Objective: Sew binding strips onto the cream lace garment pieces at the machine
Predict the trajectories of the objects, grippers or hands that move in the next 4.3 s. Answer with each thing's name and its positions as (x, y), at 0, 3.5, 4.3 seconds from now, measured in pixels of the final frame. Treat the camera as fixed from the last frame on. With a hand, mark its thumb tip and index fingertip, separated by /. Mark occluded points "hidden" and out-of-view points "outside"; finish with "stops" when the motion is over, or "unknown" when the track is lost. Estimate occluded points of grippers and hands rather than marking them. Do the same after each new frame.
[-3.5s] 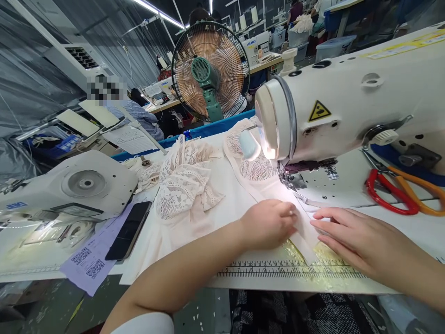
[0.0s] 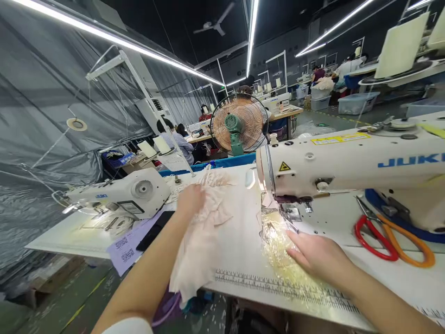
cream lace bra piece: (203, 213) (263, 306) (273, 283)
left hand: (206, 193)/(205, 193) (226, 265)/(249, 266) (257, 266)/(256, 260)

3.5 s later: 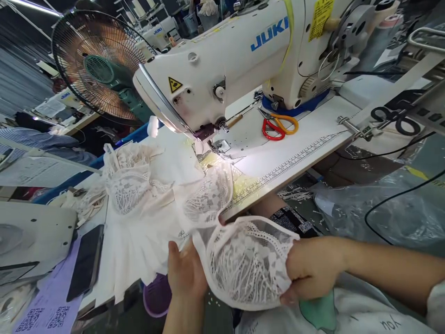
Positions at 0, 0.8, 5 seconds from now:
cream lace bra piece: (224, 232) (223, 211) (227, 209)
left hand: (173, 233)/(202, 216) (204, 211)/(206, 207) (227, 177)/(224, 179)

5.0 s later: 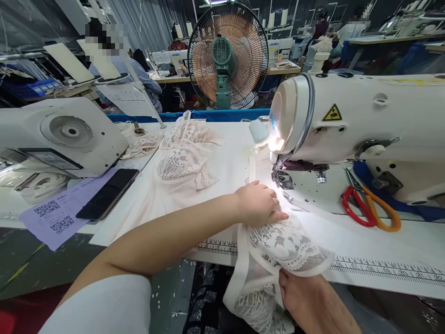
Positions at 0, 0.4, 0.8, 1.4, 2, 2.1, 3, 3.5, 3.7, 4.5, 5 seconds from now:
cream lace bra piece: (268, 255) (259, 241) (252, 235) (252, 226) (252, 236) (253, 249) (250, 237) (248, 219) (247, 212) (244, 201) (246, 196)
right hand: (316, 284)/(278, 248) (298, 251)/(279, 221) (282, 239)/(268, 203) (276, 226)/(261, 201) (287, 268)/(269, 247) (306, 239)/(288, 225) (292, 242)/(276, 227) (280, 222)/(271, 210) (283, 220)/(271, 203) (284, 221)/(271, 204) (278, 217)/(271, 204)

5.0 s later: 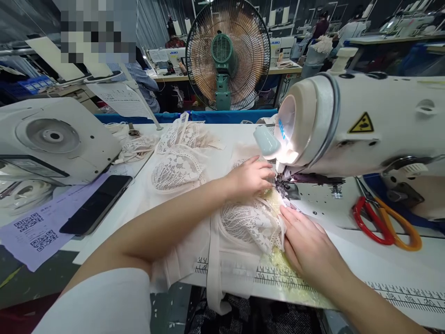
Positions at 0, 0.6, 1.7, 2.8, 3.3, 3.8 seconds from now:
cream lace bra piece: (249, 208) (246, 213) (261, 220) (264, 205) (256, 194) (256, 187)
left hand: (264, 190)/(269, 193) (280, 188)/(263, 197) (263, 214)/(273, 201) (272, 226)/(265, 200) (257, 230)/(257, 184) unknown
right hand: (287, 235)/(277, 218) (273, 270)/(270, 232) (296, 227)/(284, 215) (296, 233)/(286, 227) (293, 228)/(283, 213) (289, 222)/(281, 204)

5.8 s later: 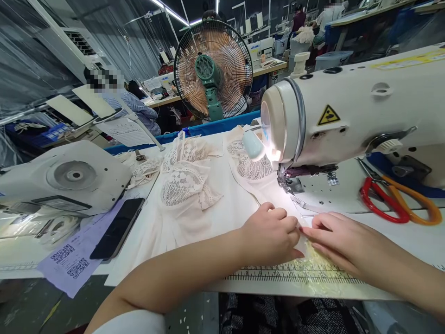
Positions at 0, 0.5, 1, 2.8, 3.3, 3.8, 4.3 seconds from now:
cream lace bra piece: (256, 171) (251, 165) (247, 158) (258, 169) hidden hidden hidden
cream lace bra piece: (182, 189) (182, 189) (182, 189) (182, 189) (172, 212) (263, 322) (250, 319)
left hand: (305, 261)/(294, 234) (295, 241)/(287, 224) (282, 220)/(283, 207) (235, 168)/(236, 167) (141, 183)/(151, 186) (268, 283)/(263, 271) outside
right hand: (314, 242)/(314, 247) (305, 227)/(293, 219) (298, 222)/(288, 202) (298, 230)/(287, 214) (298, 239)/(289, 230) outside/(287, 304) outside

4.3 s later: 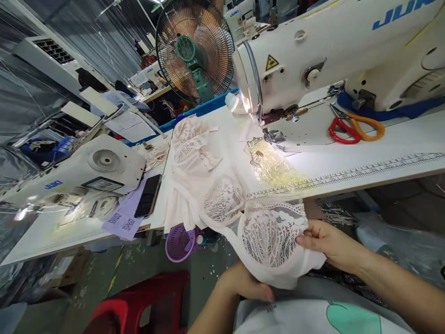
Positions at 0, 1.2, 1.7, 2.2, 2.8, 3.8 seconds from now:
cream lace bra piece: (247, 223) (256, 226) (252, 229) (262, 222) (267, 204) (272, 207)
left hand: (278, 306)/(293, 272) (270, 255)/(279, 237) (207, 238)/(233, 227) (230, 187)/(233, 184) (258, 182)/(264, 184) (265, 182)/(265, 192)

